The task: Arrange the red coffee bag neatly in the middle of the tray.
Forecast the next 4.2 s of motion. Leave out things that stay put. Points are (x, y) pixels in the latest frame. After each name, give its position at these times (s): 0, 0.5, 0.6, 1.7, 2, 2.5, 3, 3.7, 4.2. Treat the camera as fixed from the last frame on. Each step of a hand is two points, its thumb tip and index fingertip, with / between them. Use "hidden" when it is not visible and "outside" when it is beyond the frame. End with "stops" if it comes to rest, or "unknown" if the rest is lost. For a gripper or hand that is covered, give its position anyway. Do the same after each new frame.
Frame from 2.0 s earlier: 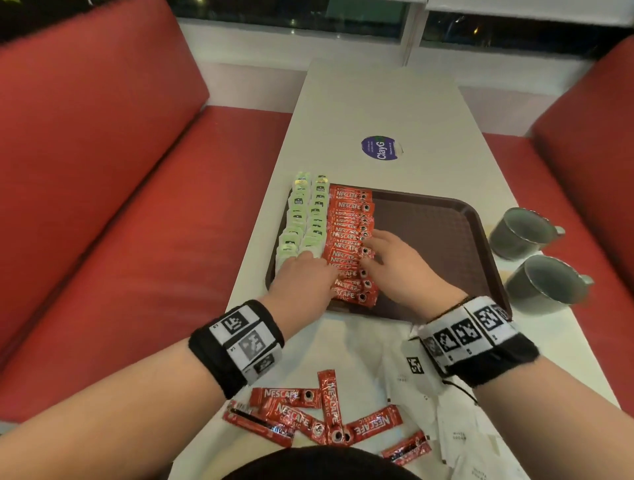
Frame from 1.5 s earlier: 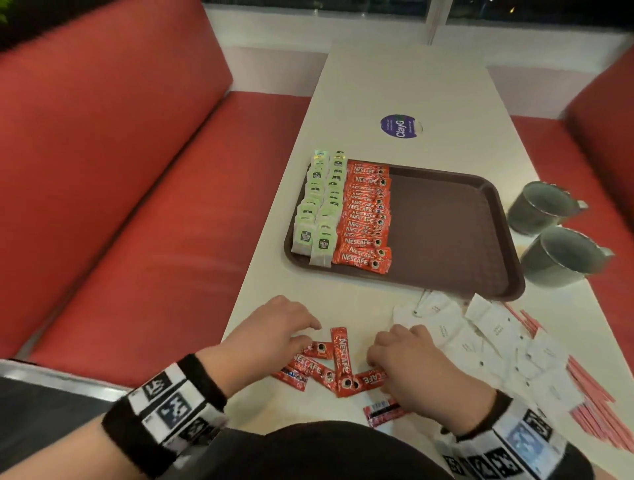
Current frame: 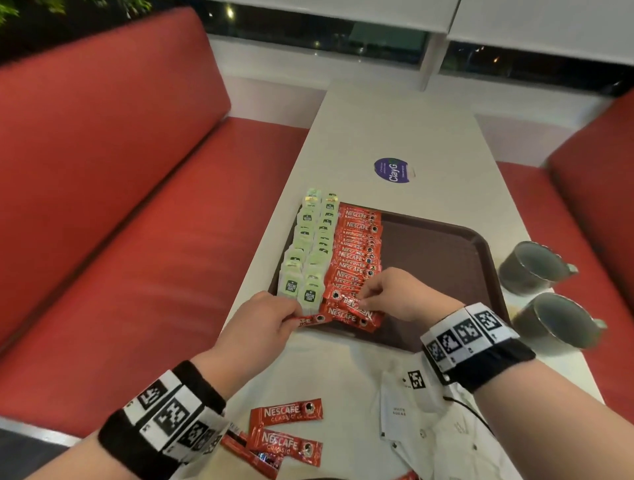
red Nescafe coffee stick: (312, 320) (352, 308) (361, 307) (345, 307) hidden hidden hidden hidden hidden
red Nescafe coffee stick: (349, 303) (396, 291) (410, 286) (342, 320) (332, 318) (328, 326) (327, 332) stops
red Nescafe coffee stick: (286, 413) (286, 413) (286, 413) (286, 413) (286, 413) (286, 413) (286, 413) (295, 411) (333, 337)
red Nescafe coffee stick: (286, 445) (286, 445) (286, 445) (286, 445) (286, 445) (286, 445) (286, 445) (300, 446) (297, 398)
left hand: (299, 312)/(303, 314) (339, 304)/(342, 308) (347, 305)/(349, 309) (295, 307)/(302, 297) (207, 371)/(215, 364) (182, 411)/(185, 404) (154, 445)/(159, 437) (276, 429)/(280, 412) (276, 387)/(285, 386)
right hand: (358, 302)/(357, 306) (386, 300)/(388, 267) (401, 289)/(401, 275) (355, 321)/(359, 323) (351, 318)/(353, 320) (352, 314)/(353, 312) (338, 310)/(341, 282) (309, 391)/(307, 384) (353, 335)/(345, 337)

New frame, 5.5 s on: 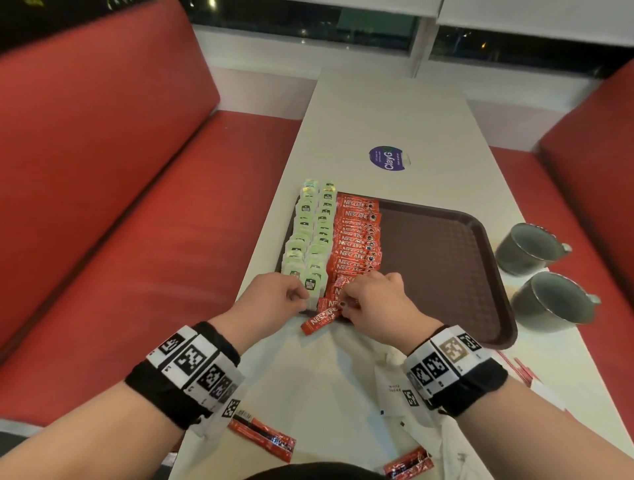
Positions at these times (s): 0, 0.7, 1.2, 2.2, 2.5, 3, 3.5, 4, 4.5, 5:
red Nescafe coffee stick: (323, 319) (333, 305) (343, 307) (343, 307) (343, 307) (343, 307) hidden hidden hidden hidden
red Nescafe coffee stick: (262, 434) (262, 434) (260, 435) (353, 393) (372, 376) (369, 310) (345, 300) hidden hidden hidden
red Nescafe coffee stick: (407, 464) (407, 464) (407, 464) (407, 464) (407, 464) (407, 464) (407, 464) (409, 468) (444, 393) (372, 307)
left hand: (306, 298)/(308, 295) (315, 303)/(316, 295) (255, 424)/(261, 396) (313, 373)/(316, 383) (323, 373)/(329, 368) (297, 354)/(304, 332) (306, 401)/(308, 391) (394, 475)/(391, 448) (420, 373)/(413, 377) (362, 304)/(367, 299)
right hand: (342, 301)/(343, 300) (346, 293)/(340, 293) (366, 301)/(362, 312) (366, 383)/(371, 391) (427, 388)/(405, 375) (377, 315)/(380, 319) (357, 303)/(358, 310) (417, 401)/(412, 394) (465, 409)/(462, 420) (390, 311)/(391, 311)

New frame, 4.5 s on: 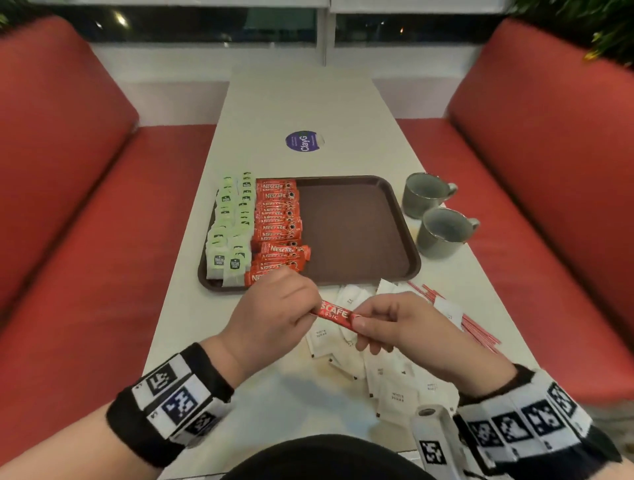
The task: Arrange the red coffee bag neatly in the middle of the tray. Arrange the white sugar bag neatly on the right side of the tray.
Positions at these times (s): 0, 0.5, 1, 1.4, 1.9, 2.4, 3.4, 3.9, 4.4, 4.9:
red Nescafe coffee stick: (335, 314) (283, 267) (282, 272) (282, 272) hidden hidden hidden hidden hidden hidden
white sugar packet: hidden hidden hidden hidden (326, 336) (326, 336) (301, 330) (273, 333) (298, 306) (281, 351)
white sugar packet: hidden hidden hidden hidden hidden (407, 402) (407, 402) (381, 364) (348, 303) (280, 328)
left hand: (314, 304)/(312, 310) (275, 267)/(281, 263) (268, 264)/(272, 267) (275, 269)/(276, 258) (289, 269)/(283, 252) (344, 342)/(347, 305) (310, 340)/(304, 305) (283, 317)/(286, 314) (288, 271)/(321, 288) (296, 331)/(313, 329)
right hand: (351, 321)/(349, 330) (299, 266)/(299, 265) (298, 237)/(308, 228) (303, 242)/(297, 244) (365, 230)/(351, 220) (446, 358)/(452, 323) (396, 402)/(397, 386) (382, 366)/(384, 363) (365, 295)/(362, 299) (370, 318)/(368, 307)

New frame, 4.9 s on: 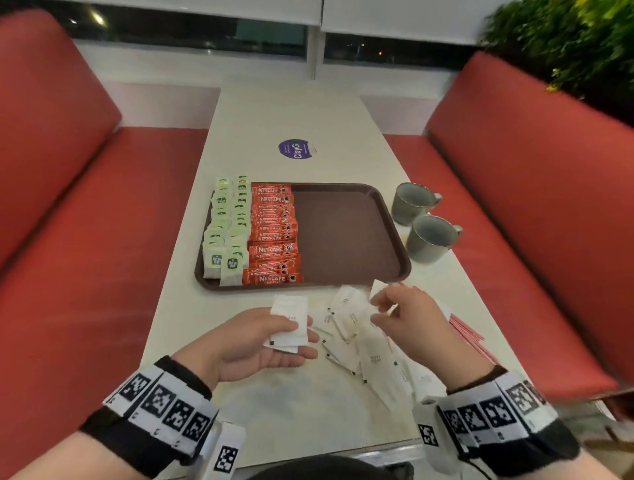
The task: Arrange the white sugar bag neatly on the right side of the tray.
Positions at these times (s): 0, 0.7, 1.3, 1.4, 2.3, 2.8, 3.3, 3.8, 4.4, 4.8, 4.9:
white sugar packet: (285, 344) (323, 314) (352, 302) (349, 304) hidden hidden hidden hidden hidden hidden hidden
white sugar packet: (289, 319) (330, 295) (362, 284) (361, 288) hidden hidden hidden (261, 220) (256, 223) (264, 216) (268, 217)
white sugar packet: (375, 358) (382, 345) (404, 291) (394, 292) (324, 205) (299, 180) (297, 178) (291, 155) stops
white sugar packet: hidden (396, 354) (407, 305) (397, 305) (287, 233) (258, 219) (258, 206) (286, 174) (298, 183) (290, 154) (290, 154)
left hand: (300, 324)/(315, 323) (342, 295)/(341, 300) (370, 267)/(379, 290) (369, 263)/(389, 292) (291, 250)/(293, 242) (260, 247)/(255, 237) (268, 235)/(266, 226) (266, 221)/(271, 212) (265, 231)/(259, 216) (271, 221)/(265, 208) (275, 220)/(270, 207)
right hand: (369, 313)/(367, 302) (377, 341)/(380, 330) (401, 284)/(403, 285) (391, 283)/(393, 284) (337, 210)/(337, 209) (311, 177)/(305, 179) (300, 169)/(300, 171) (299, 195)/(302, 193) (309, 191)/(308, 190) (273, 212)/(275, 213) (278, 219)/(279, 217)

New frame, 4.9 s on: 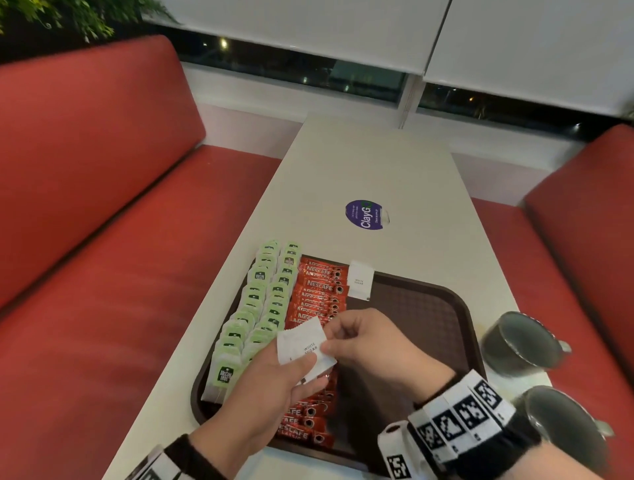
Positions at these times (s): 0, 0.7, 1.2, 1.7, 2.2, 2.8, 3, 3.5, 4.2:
white sugar packet: hidden (292, 354) (309, 349) (368, 289) (361, 296) (361, 289) stops
white sugar packet: (306, 349) (362, 285) (358, 292) (358, 292) hidden hidden hidden hidden hidden
left hand: (315, 352)/(313, 328) (298, 345)/(298, 328) (314, 342)/(317, 318) (298, 355)/(296, 347) (277, 379)/(277, 371) outside outside outside outside
right hand: (319, 347)/(321, 346) (372, 290)/(370, 291) (318, 355)/(318, 354) (378, 295)/(379, 297) (375, 293)/(374, 302) outside outside outside outside

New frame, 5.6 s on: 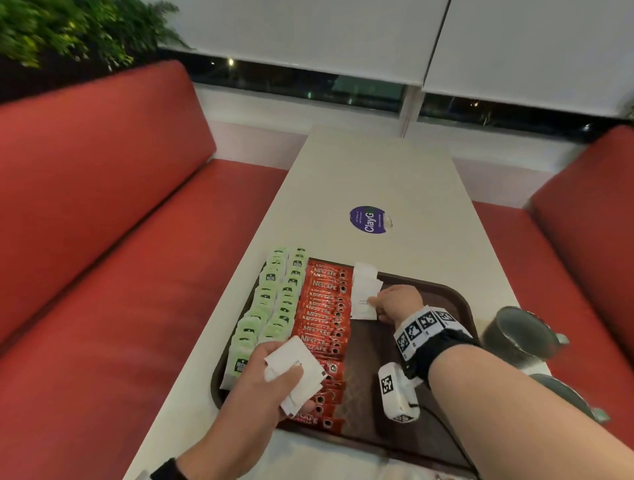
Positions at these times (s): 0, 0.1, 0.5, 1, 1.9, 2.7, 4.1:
white sugar packet: (305, 373) (298, 365) (317, 355) (373, 315) (369, 310) (369, 310) hidden
white sugar packet: (303, 399) (297, 392) (309, 381) (309, 362) (318, 350) (375, 321) (359, 329)
white sugar packet: hidden (289, 404) (302, 393) hidden hidden (309, 353) (372, 331)
right hand: (371, 300)/(376, 298) (370, 300)/(374, 299) (329, 337)/(332, 342) (381, 322)/(385, 325) (346, 319)/(349, 331) (387, 323)/(389, 327) (389, 339)/(388, 342)

